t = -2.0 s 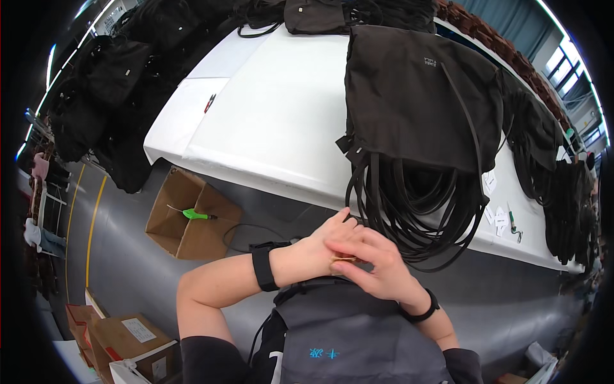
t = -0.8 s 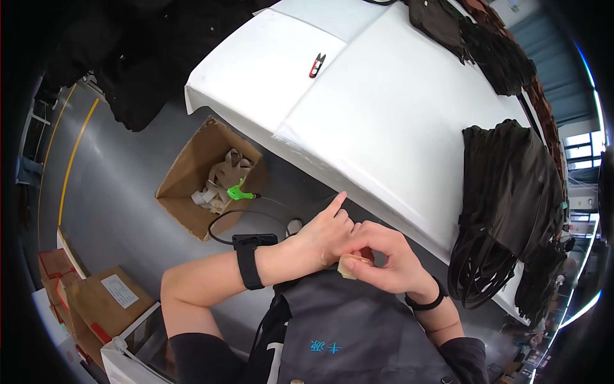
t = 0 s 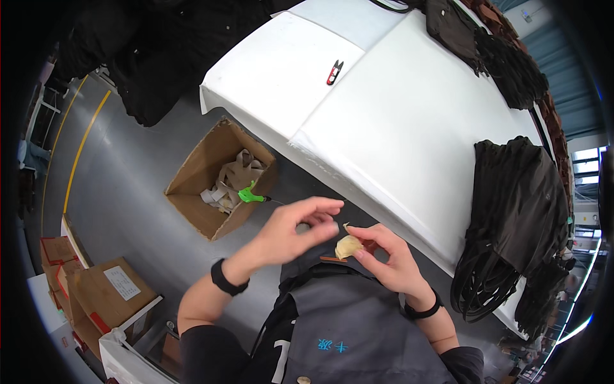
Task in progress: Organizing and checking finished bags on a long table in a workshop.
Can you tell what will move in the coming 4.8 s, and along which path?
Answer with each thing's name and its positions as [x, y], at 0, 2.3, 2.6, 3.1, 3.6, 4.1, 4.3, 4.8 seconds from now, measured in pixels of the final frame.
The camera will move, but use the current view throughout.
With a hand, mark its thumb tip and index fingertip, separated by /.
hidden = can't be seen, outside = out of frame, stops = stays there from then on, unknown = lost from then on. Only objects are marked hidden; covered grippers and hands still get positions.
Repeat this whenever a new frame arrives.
stack of black tote bags: [521, 204] [521, 204] [521, 206] [530, 203] [529, 199] [521, 189] [519, 188] [525, 194]
left hand: [337, 235]/[343, 210] [434, 207]/[444, 201] [473, 247]/[490, 250] [502, 248]/[502, 248] [523, 216]/[514, 227] [529, 216]/[519, 222] [528, 218]/[519, 225] [525, 229]/[516, 230]
right hand: [357, 249]/[351, 235] [459, 272]/[480, 280] [451, 278]/[468, 271] [506, 310]/[513, 300] [532, 263]/[533, 255] [528, 248]/[530, 250] [526, 249]/[529, 251] [508, 245]/[508, 245]

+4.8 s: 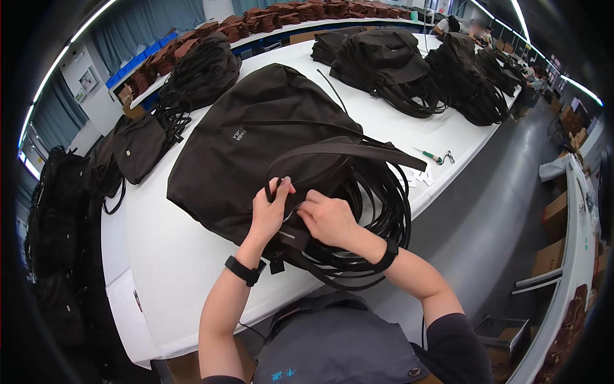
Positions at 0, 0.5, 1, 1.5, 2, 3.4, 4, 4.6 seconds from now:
stack of black tote bags: [261, 154] [264, 154] [263, 148] [268, 152] [266, 144] [270, 151] [248, 123] [254, 138]
left hand: [288, 180]/[290, 193] [306, 202]/[307, 201] [293, 186]/[285, 182] [310, 226]/[309, 207] [262, 169]/[268, 174] [303, 220]/[307, 207] [276, 163]/[269, 153] [286, 180]/[280, 166]
right hand: [304, 213]/[307, 211] [312, 269]/[316, 267] [347, 240]/[347, 234] [350, 227]/[348, 214] [341, 164]/[345, 155] [367, 244]/[365, 243] [349, 159]/[351, 156] [278, 205]/[284, 189]

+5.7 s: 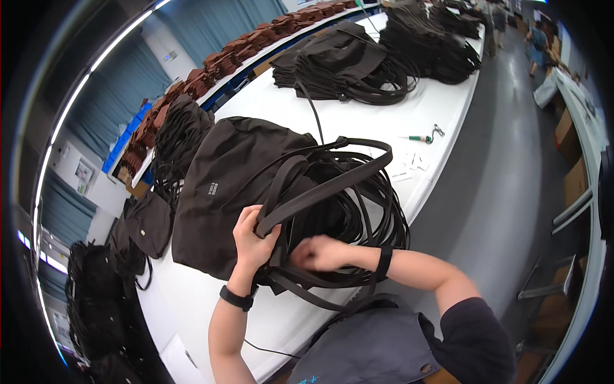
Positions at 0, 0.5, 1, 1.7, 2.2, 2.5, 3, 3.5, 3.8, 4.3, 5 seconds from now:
stack of black tote bags: [240, 192] [253, 192] [260, 199] [200, 285] [215, 310] [215, 310] [200, 314] stops
stack of black tote bags: hidden hidden hidden [245, 218] [245, 218] [245, 218] [267, 203] [264, 194] [268, 201] [268, 201] [261, 200]
left hand: [276, 224]/[269, 212] [314, 249]/[311, 211] [323, 307]/[312, 290] [173, 347]/[185, 331] [198, 354]/[208, 348] [197, 367]/[203, 364] [306, 289]/[293, 264] [312, 248]/[309, 241] [328, 265]/[333, 252] [251, 222]/[264, 223] [261, 220]/[273, 223]
right hand: [305, 259]/[297, 255] [314, 207]/[306, 204] [313, 192]/[294, 202] [212, 308]/[214, 305] [274, 371]/[263, 357] [315, 344]/[313, 340] [384, 209]/[374, 194] [411, 176]/[398, 178] [347, 105]/[324, 90] [369, 140]/[364, 142] [302, 276]/[303, 273]

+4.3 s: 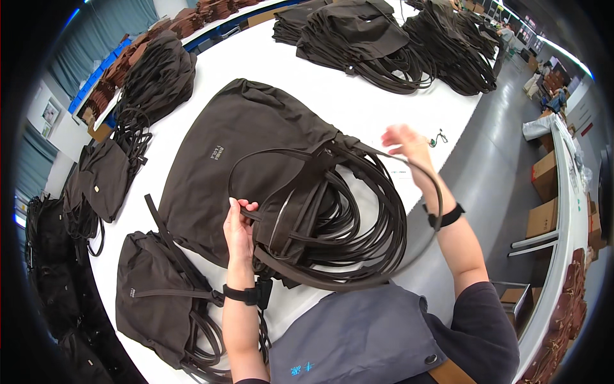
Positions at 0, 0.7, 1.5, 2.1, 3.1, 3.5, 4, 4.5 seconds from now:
stack of black tote bags: [248, 173] [243, 173] [241, 171] [240, 169] [246, 173] [251, 177] [238, 164] [240, 171]
left hand: [228, 199]/[243, 202] [242, 200]/[255, 204] [242, 206]/[254, 220] [244, 206]/[257, 221] [289, 222]/[289, 220] [307, 248]/[308, 239] [257, 203]/[259, 206] [272, 209]/[268, 205]
right hand: [391, 132]/[381, 131] [287, 272]/[286, 267] [326, 168]/[328, 158] [318, 167]/[323, 157] [305, 285]/[307, 279] [336, 272]/[329, 271] [322, 163]/[322, 161] [294, 275]/[290, 273]

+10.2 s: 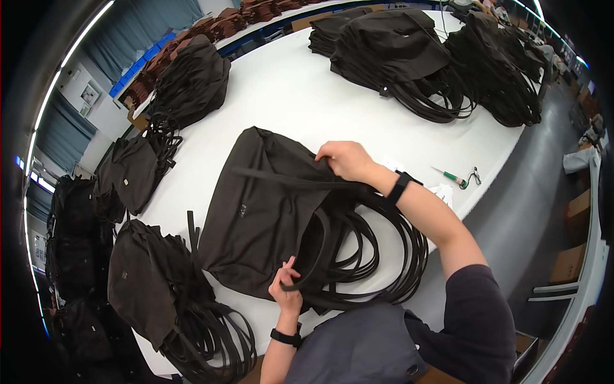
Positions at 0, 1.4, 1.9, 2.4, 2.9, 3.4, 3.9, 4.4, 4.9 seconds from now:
stack of black tote bags: [269, 213] [272, 215] [270, 214] [263, 210] [265, 212] [270, 211] [265, 204] [268, 185] [264, 211]
left hand: [283, 265]/[295, 270] [274, 241]/[295, 257] [319, 266]/[321, 260] [273, 239]/[282, 255] [292, 239]/[298, 252] [325, 281]/[333, 268] [291, 239]/[290, 235] [282, 241]/[285, 232] [273, 236]/[277, 228]
right hand: [331, 160]/[321, 157] [305, 305]/[304, 303] [375, 239]/[377, 249] [338, 198]/[341, 197] [325, 309]/[325, 306] [383, 233]/[383, 234] [343, 203]/[346, 200] [331, 204]/[331, 197] [309, 300]/[306, 293]

